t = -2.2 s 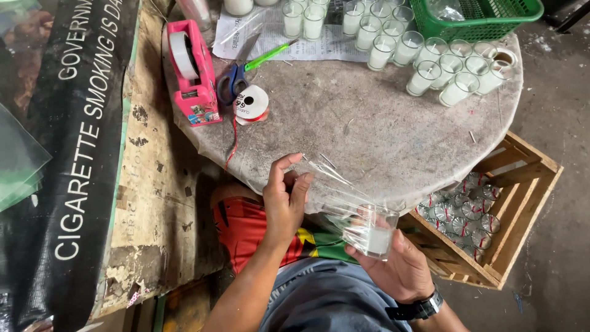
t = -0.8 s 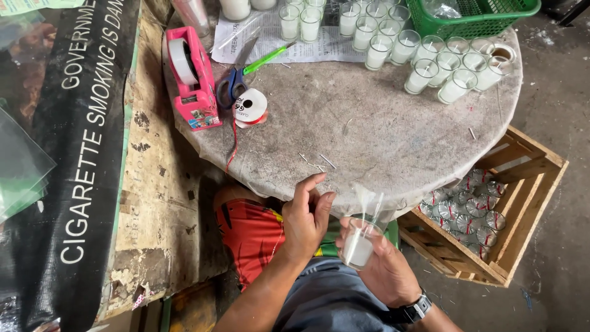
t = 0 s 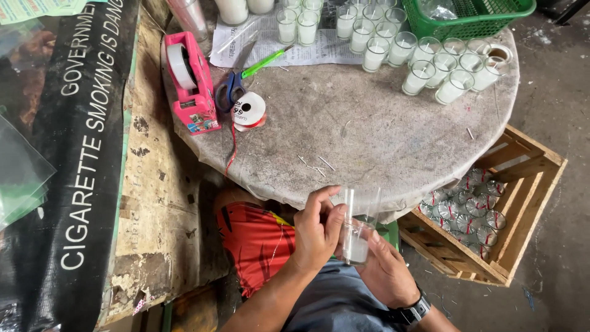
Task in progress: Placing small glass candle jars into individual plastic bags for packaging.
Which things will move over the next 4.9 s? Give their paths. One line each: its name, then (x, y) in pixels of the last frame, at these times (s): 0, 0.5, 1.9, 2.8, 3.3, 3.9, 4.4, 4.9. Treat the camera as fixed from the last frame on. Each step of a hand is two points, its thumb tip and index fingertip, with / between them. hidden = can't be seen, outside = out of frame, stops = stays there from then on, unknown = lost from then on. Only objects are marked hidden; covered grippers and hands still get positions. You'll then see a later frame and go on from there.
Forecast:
small glass candle jar: (356, 243) (381, 234) (374, 198) (322, 64) (317, 74) (322, 73) (314, 73) (312, 76)
clear plastic wrapper: (358, 212) (380, 200) (356, 165) (312, 37) (307, 50) (310, 47) (302, 51) (298, 51)
left hand: (343, 207)/(338, 189) (365, 237)/(349, 236) (364, 203)/(347, 207) (226, 99)/(187, 99) (232, 98)/(195, 95) (199, 77)/(199, 82) (215, 109)/(217, 115) (257, 108)/(262, 113)
right hand: (372, 236)/(346, 221) (402, 226)/(372, 211) (371, 209)/(369, 170) (322, 65)/(317, 55) (318, 74)/(313, 72) (323, 73)/(317, 69) (316, 71)/(308, 71) (316, 77)/(304, 73)

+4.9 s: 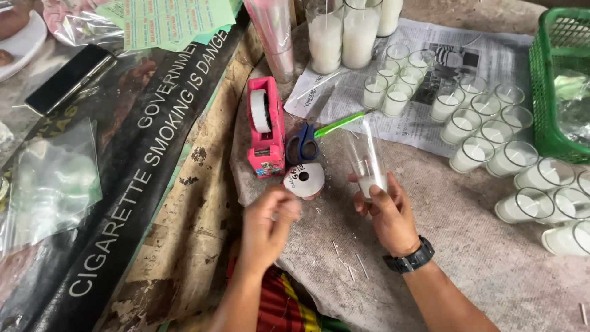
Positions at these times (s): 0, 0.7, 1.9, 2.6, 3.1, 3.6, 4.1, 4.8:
small glass candle jar: (372, 179) (380, 182) (389, 194) (354, 163) (387, 136) stops
clear plastic wrapper: (364, 148) (368, 150) (377, 158) (348, 144) (390, 121) stops
small glass candle jar: (471, 154) (471, 154) (471, 154) (471, 154) (471, 154) (477, 149) (411, 153) (398, 162)
left hand: (295, 199)/(299, 203) (376, 184)/(357, 192) (383, 203)/(371, 191) (365, 182)/(355, 143) (398, 128)/(385, 90) (486, 163)/(480, 167) (414, 170)/(418, 158) (255, 147)/(250, 153)
right hand: (374, 185)/(365, 169) (383, 195)/(376, 166) (420, 183)/(377, 180) (399, 173)/(389, 168) (462, 162)/(452, 156) (416, 165)/(408, 162) (427, 170)/(398, 152) (402, 174)/(400, 153)

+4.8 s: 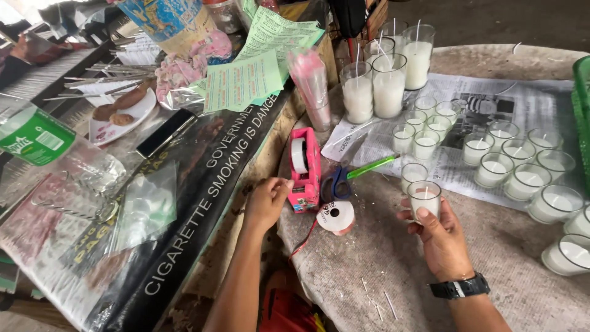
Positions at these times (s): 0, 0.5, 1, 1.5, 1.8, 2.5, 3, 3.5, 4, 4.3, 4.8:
small glass candle jar: (424, 201) (392, 212) (397, 210) (399, 211) (399, 208) (404, 211) (406, 213) (456, 207) (417, 205) (423, 200) (424, 212)
clear plastic wrapper: (351, 135) (351, 135) (351, 135) (351, 135) (351, 135) (351, 135) (351, 135) (351, 135) (363, 126) (347, 139) (372, 200)
left hand: (291, 183)/(288, 189) (297, 178)/(297, 178) (277, 199)/(284, 201) (296, 177)/(298, 183) (294, 176)/(297, 182) (297, 180)/(298, 182) (237, 189)/(238, 181) (157, 205)/(132, 206) (355, 143)/(357, 128) (357, 128)/(351, 131) (368, 186)/(379, 182)
right hand: (421, 210)/(421, 192) (385, 223)/(389, 206) (389, 217)/(393, 204) (391, 219)/(397, 209) (390, 216)/(395, 205) (395, 214)/(401, 203) (398, 216)/(401, 212) (457, 211)/(446, 196) (421, 205)/(415, 202) (434, 197)/(420, 194) (438, 223)/(413, 197)

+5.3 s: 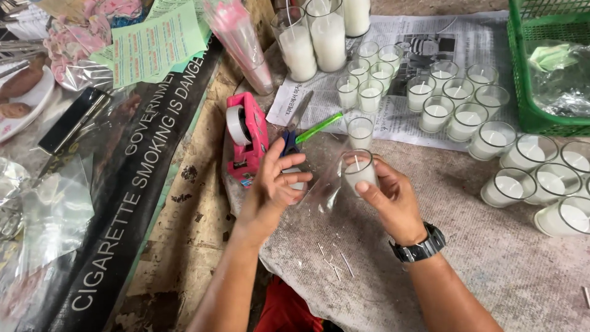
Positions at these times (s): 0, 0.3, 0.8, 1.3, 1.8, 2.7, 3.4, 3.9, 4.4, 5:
small glass candle jar: (360, 172) (353, 181) (352, 177) (359, 170) (344, 178) (338, 181) (337, 179) (337, 177) (334, 177) (329, 183)
clear plastic wrapper: (321, 184) (312, 183) (293, 176) (268, 208) (302, 196) (304, 191) (313, 166) (314, 164) (314, 164) (311, 172)
left hand: (291, 189)/(281, 142) (294, 190)/(289, 173) (293, 200)/(282, 172) (254, 187)/(260, 184) (257, 174)/(262, 172) (251, 170)/(254, 168) (239, 157)/(240, 157) (232, 179)/(232, 177) (234, 187)/(236, 185) (230, 192)/(230, 193)
right hand: (357, 188)/(351, 168) (343, 195)/(345, 169) (345, 188)/(345, 177) (380, 166)/(347, 167) (377, 173)/(332, 166) (353, 189)/(334, 160) (348, 188)/(330, 169) (347, 184)/(331, 166) (343, 184)/(328, 168) (337, 190)/(323, 178)

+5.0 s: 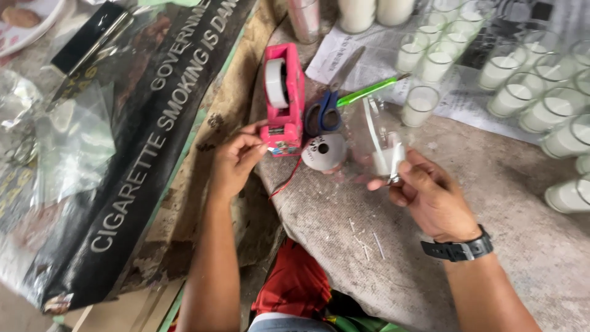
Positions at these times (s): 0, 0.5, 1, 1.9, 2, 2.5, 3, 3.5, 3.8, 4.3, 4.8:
small glass candle jar: (388, 157) (384, 163) (383, 174) (386, 169) (382, 170) (400, 162) (429, 163) (430, 164) (420, 161) (425, 160) (424, 164)
clear plastic wrapper: (366, 140) (354, 149) (371, 158) (379, 153) (386, 142) (373, 149) (398, 153) (394, 142) (379, 123) (402, 128) (406, 130)
left hand: (264, 148)/(264, 150) (288, 163)/(286, 161) (399, 172)/(394, 174) (413, 203)/(402, 161) (412, 218)/(402, 167) (337, 177)/(316, 116) (360, 153)/(382, 153) (344, 144)/(347, 148) (331, 124)/(329, 105) (340, 119)/(340, 124) (359, 119)/(356, 123)
right hand: (400, 166)/(379, 149) (398, 173)/(374, 151) (395, 182)/(375, 147) (397, 194)/(379, 151) (386, 190)/(387, 141) (415, 177)/(391, 141) (451, 183)/(412, 148) (450, 186)/(415, 141) (451, 175)/(408, 137) (455, 159)/(404, 136) (464, 158)/(407, 142)

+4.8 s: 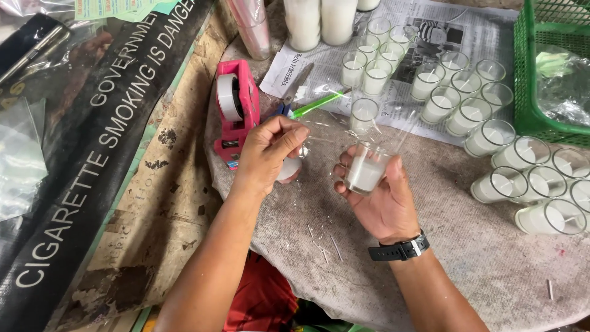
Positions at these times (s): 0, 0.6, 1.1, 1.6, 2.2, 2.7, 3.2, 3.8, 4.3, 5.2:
small glass candle jar: (366, 169) (370, 170) (368, 171) (361, 167) (368, 170) (358, 168) (350, 160) (354, 166) (367, 163) (370, 162)
clear plastic wrapper: (348, 138) (360, 140) (362, 141) (364, 134) (373, 136) (361, 130) (344, 127) (342, 129) (361, 123) (364, 119)
left hand: (307, 130)/(305, 133) (323, 129)/(322, 131) (335, 140)/(333, 140) (341, 147)/(337, 146) (348, 173)/(343, 166) (346, 166)/(338, 168) (347, 165)/(336, 173) (337, 171)/(324, 176) (226, 133)/(223, 139) (234, 153)/(235, 153)
right hand: (398, 161)/(351, 149) (406, 156)/(359, 151) (408, 156)/(358, 146) (395, 154)/(358, 156) (381, 160)/(352, 151) (382, 159)/(354, 149) (349, 175)/(342, 154) (350, 175)/(346, 161) (363, 171)/(358, 154) (367, 170)/(359, 148)

